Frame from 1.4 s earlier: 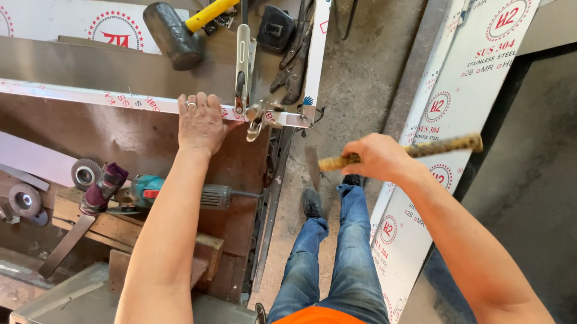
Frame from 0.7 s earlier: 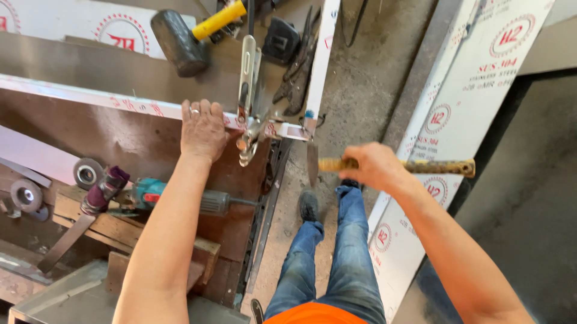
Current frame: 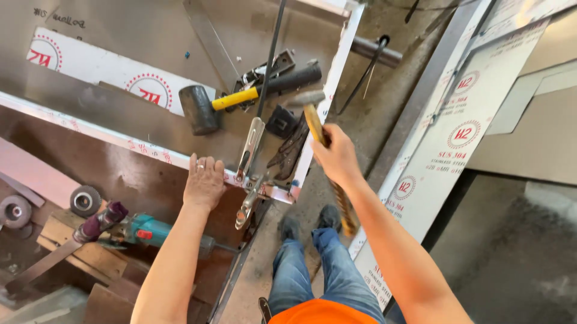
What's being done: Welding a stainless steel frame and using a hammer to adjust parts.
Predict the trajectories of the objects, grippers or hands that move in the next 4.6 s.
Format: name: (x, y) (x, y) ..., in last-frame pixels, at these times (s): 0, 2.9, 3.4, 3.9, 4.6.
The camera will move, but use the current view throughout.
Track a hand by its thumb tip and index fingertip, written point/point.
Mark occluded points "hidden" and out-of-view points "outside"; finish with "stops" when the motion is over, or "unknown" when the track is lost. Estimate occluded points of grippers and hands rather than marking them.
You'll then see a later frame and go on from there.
hammer with worn yellow-brown handle: (328, 157) hidden hidden hidden (310, 87)
right hand: (312, 142)/(317, 134) outside outside outside outside

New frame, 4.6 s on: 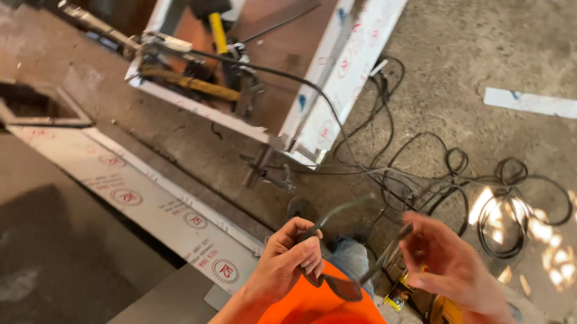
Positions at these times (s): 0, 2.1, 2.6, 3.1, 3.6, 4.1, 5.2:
black welding electrode holder with rod: (270, 176) (270, 176) (266, 219) (136, 163) (80, 136) (63, 130) (141, 119)
right hand: (411, 279)/(408, 224) (309, 187)/(303, 194) (275, 223)/(286, 236) (147, 161)/(152, 173) (91, 132)/(92, 141) (77, 126)/(73, 136) (152, 121)/(153, 131)

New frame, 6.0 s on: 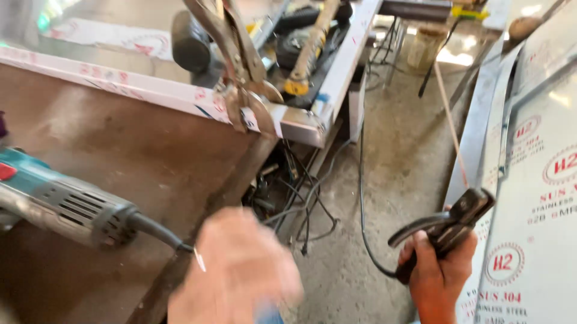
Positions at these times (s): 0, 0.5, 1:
black welding electrode holder with rod: (446, 232) (443, 235) (462, 321)
right hand: (422, 237)/(447, 217) (417, 241)/(444, 222) (423, 303)/(471, 294)

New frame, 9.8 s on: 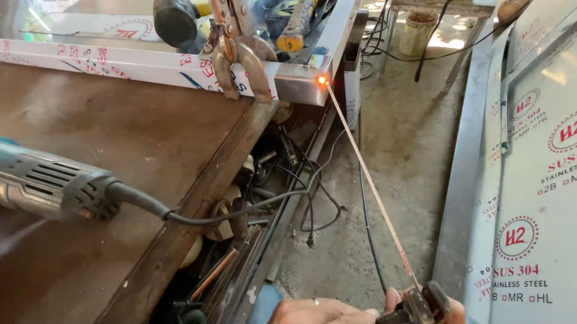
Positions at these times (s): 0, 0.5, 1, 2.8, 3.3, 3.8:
right hand: (393, 290)/(419, 292) (396, 285)/(420, 292) (399, 295)/(426, 289) (393, 289)/(431, 291) (393, 290)/(419, 293) (392, 289)/(431, 292)

